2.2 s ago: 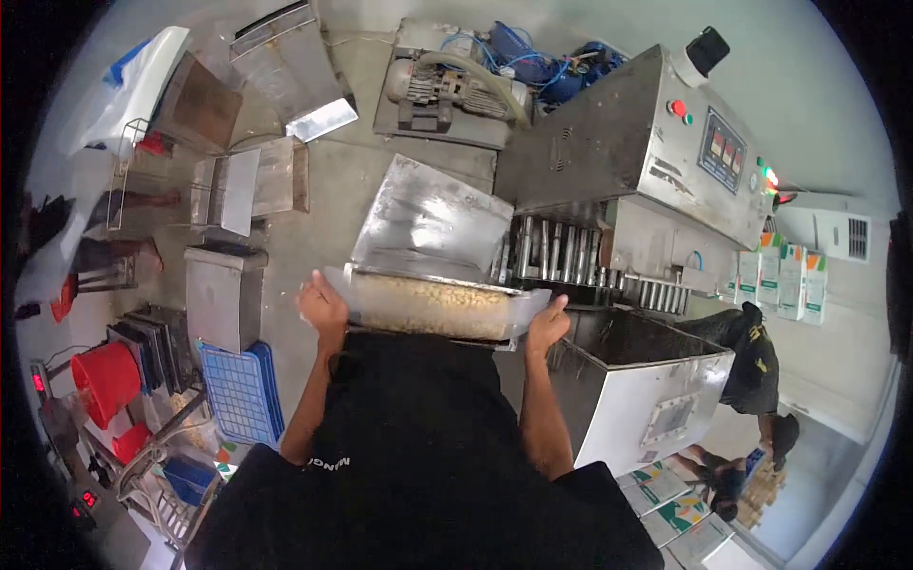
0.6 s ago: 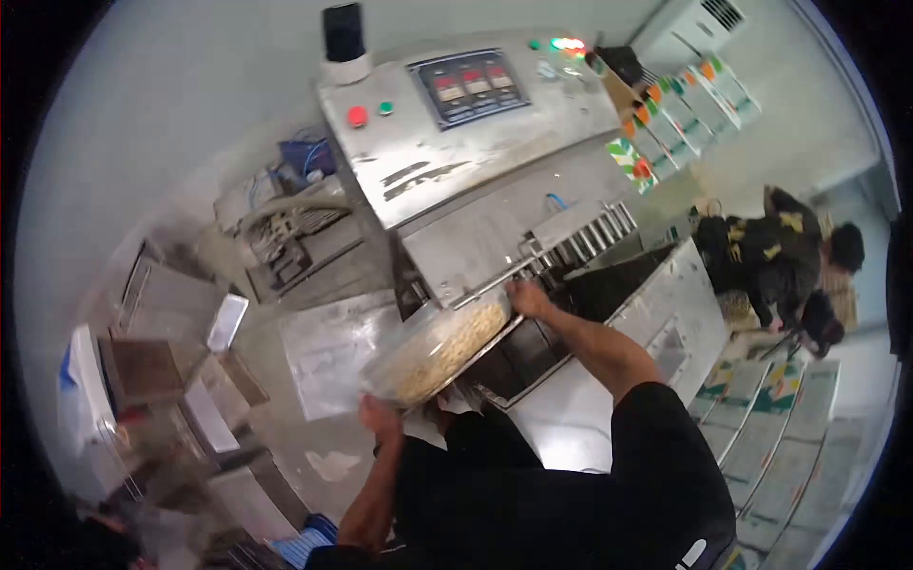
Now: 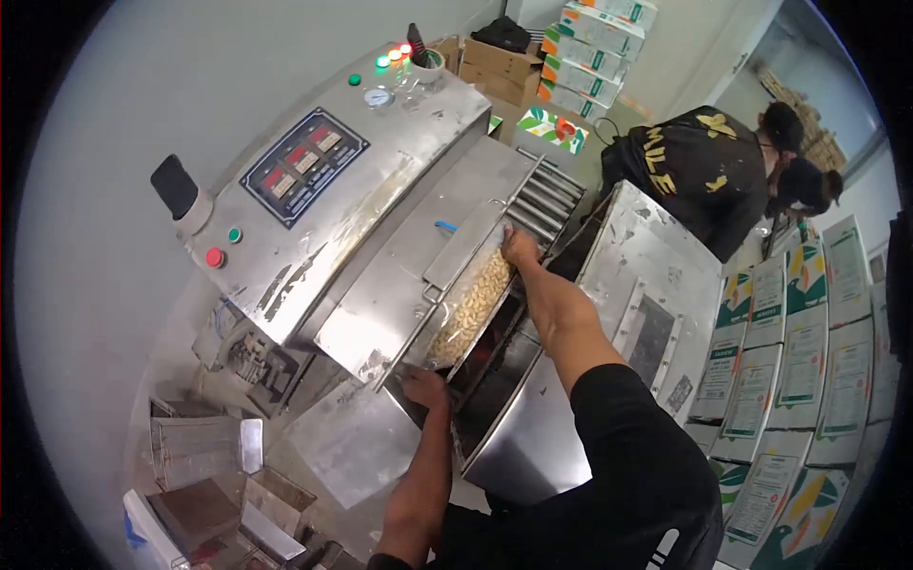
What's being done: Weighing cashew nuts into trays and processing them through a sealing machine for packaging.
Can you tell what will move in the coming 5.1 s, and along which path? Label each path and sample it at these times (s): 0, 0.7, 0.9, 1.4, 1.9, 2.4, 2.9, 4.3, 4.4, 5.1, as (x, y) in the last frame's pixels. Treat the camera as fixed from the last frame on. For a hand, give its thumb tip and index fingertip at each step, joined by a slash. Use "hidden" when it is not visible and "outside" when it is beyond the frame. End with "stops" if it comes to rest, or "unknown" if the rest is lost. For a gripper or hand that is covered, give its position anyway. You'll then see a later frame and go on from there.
clear plastic bag of cashews: (468, 306) (467, 305) (452, 310) (472, 326) hidden hidden hidden hidden hidden hidden
steel sealing machine lid with window: (628, 328) (628, 328) (628, 328) (574, 367) (548, 332) (481, 281) (449, 263) (456, 228) (456, 228) hidden
rectangular steel mold tray: hidden hidden hidden hidden (719, 304) (719, 304) (719, 304) (584, 428) (527, 481) outside
left hand: (405, 363)/(410, 370) (412, 388)/(408, 384) (390, 382)/(388, 389) (495, 457)/(451, 453) (432, 417)/(387, 421) (471, 433)/(442, 420) (422, 414)/(387, 400) (455, 493)/(425, 488) (469, 535)/(449, 531) outside
right hand: (505, 227)/(510, 237) (518, 209)/(513, 218) (488, 213)/(495, 214) (657, 327)/(671, 306) (637, 355)/(657, 333) (565, 298)/(586, 273) (526, 277)/(546, 252) (612, 453)/(621, 452) (565, 513)/(575, 498) outside

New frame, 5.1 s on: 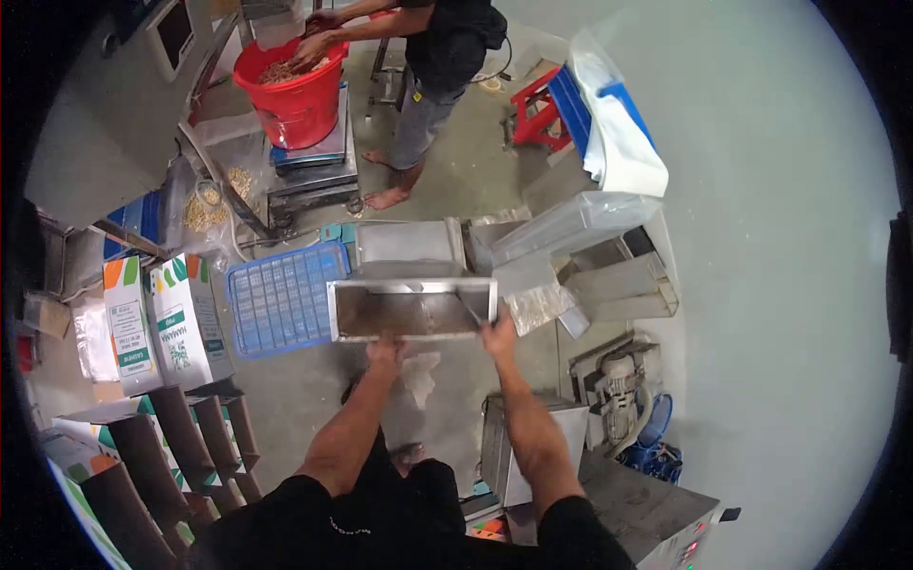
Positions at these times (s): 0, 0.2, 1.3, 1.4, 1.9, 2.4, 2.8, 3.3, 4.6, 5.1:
rectangular steel mold tray: (412, 309) (430, 252) (424, 241) stops
clear plastic bag: (571, 228) (571, 228) (583, 221) (582, 223) (587, 226) (584, 222) (590, 222) (693, 138) (423, 184) (432, 230)
left hand: (388, 337)/(384, 330) (398, 272)/(408, 274) (584, 214)/(565, 205) (582, 212)/(556, 206) (595, 225)/(591, 201) (602, 227)/(592, 211) (598, 198)/(594, 192) (609, 228)/(591, 204) (506, 198)/(498, 182) (400, 220)/(389, 224)
right hand: (476, 323)/(485, 313) (501, 270)/(503, 250) (627, 222)/(642, 207) (625, 222)/(641, 209) (622, 224)/(635, 209) (623, 215)/(626, 206) (628, 217)/(628, 216) (858, 162)/(855, 152) (405, 253)/(409, 247) (492, 220)/(497, 214)

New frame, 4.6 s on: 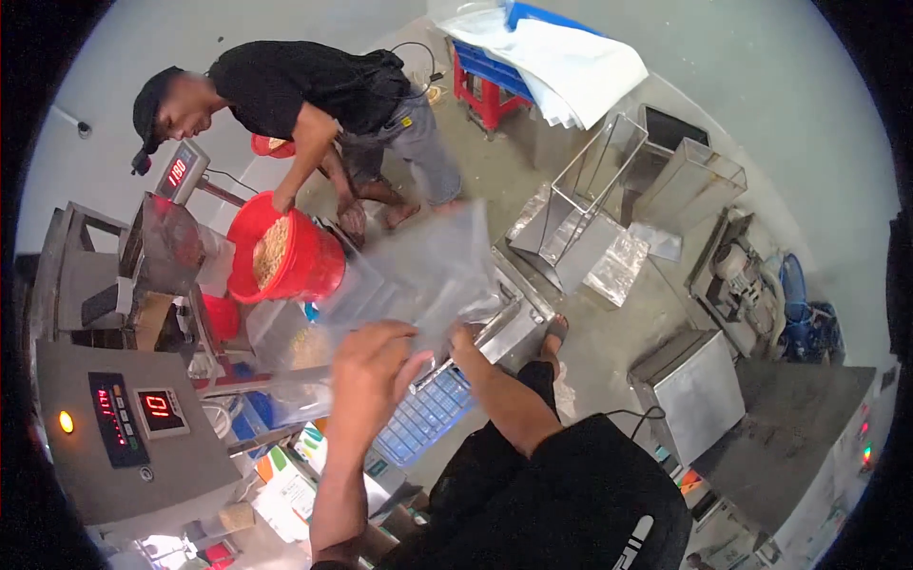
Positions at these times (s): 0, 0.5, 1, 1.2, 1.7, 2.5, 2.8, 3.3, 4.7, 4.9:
rectangular steel mold tray: (464, 316) (464, 316) (464, 316) (464, 316) (464, 316) (464, 316) hidden hidden (639, 393) (705, 427)
clear plastic bag: (414, 285) (447, 315) (432, 318) (433, 321) (436, 322) (434, 354) hidden hidden (664, 391) (721, 422)
left hand: (427, 360)/(407, 356) (414, 340)/(411, 343) (400, 378)/(361, 354) (394, 371)/(375, 359) (381, 353)/(370, 338) (380, 366)/(375, 359) (383, 375)/(376, 363) (385, 367)/(382, 367) (592, 377)/(588, 387) (689, 390)/(689, 398)
right hand: (451, 337)/(453, 326) (484, 285)/(485, 274) (497, 274)/(479, 255) (492, 275)/(472, 259) (470, 259)/(458, 250) (460, 266)/(475, 281) (476, 271)/(486, 282) (485, 282)/(473, 272) (696, 400)/(706, 392) (750, 450)/(754, 443)

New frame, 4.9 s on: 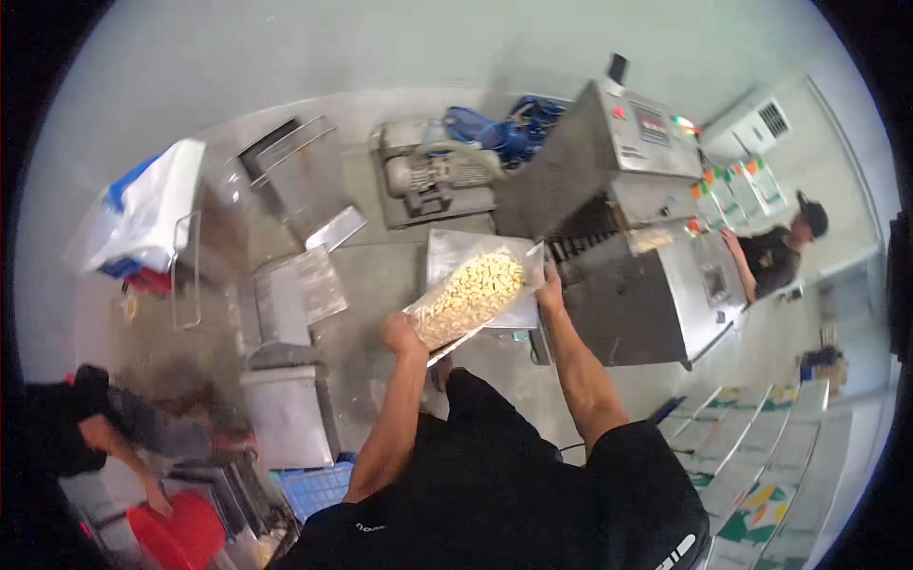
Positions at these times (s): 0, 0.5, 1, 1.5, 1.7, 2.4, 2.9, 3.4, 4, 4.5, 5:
rectangular steel mold tray: (471, 311) (534, 278) (533, 286) (533, 286) (533, 286) (533, 286) (555, 267) (530, 269) (640, 248) (670, 244) (691, 233)
clear plastic bag: (471, 295) (539, 264) (544, 270) (530, 285) (529, 281) (528, 269) (542, 267) (513, 275) (620, 256) (642, 250) (646, 236)
left hand: (403, 316)/(410, 321) (464, 254)/(475, 250) (430, 284)/(445, 295) (430, 284)/(433, 315) (435, 267)/(436, 297) (438, 267)/(440, 294) (436, 290)/(441, 306) (452, 303)/(450, 316) (573, 256)/(567, 262) (604, 244)/(593, 250) (622, 231)/(617, 231)
right hand: (540, 271)/(539, 261) (587, 258)/(582, 262) (600, 235)/(589, 255) (581, 241)/(584, 260) (594, 249)/(595, 266) (578, 235)/(585, 230) (591, 246)/(596, 240) (569, 235)/(570, 253) (654, 240)/(650, 252) (675, 236)/(672, 245) (667, 223)/(664, 224)

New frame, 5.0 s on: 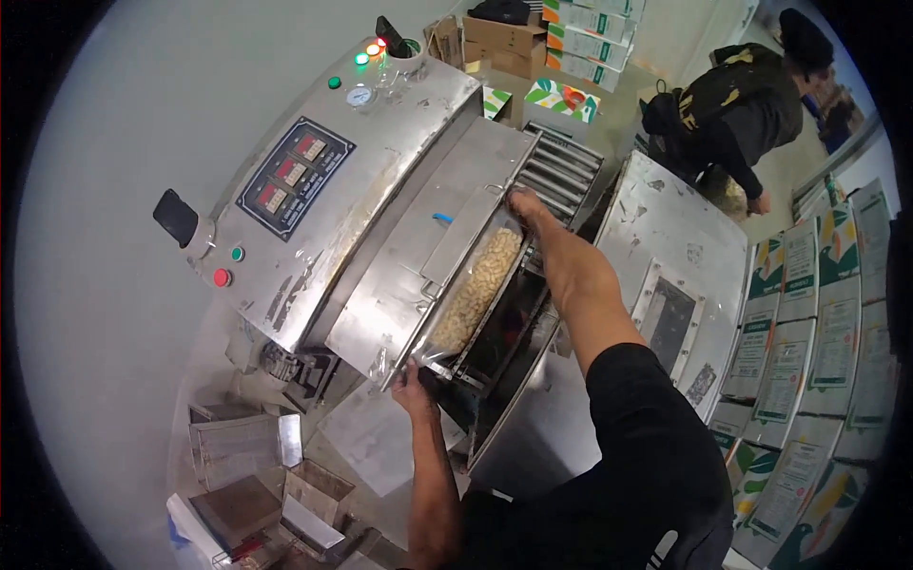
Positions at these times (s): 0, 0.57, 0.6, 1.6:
steel sealing machine lid with window: (653, 313) (653, 313) (653, 313) (566, 306)
clear plastic bag: (474, 288) (491, 280) (481, 285) hidden
left hand: (410, 364)/(409, 362) (416, 366)/(417, 369) (414, 367)/(414, 369) (428, 386)/(385, 384)
right hand: (507, 199)/(505, 203) (527, 187)/(544, 190) (525, 189)/(549, 189) (649, 344)/(691, 325)

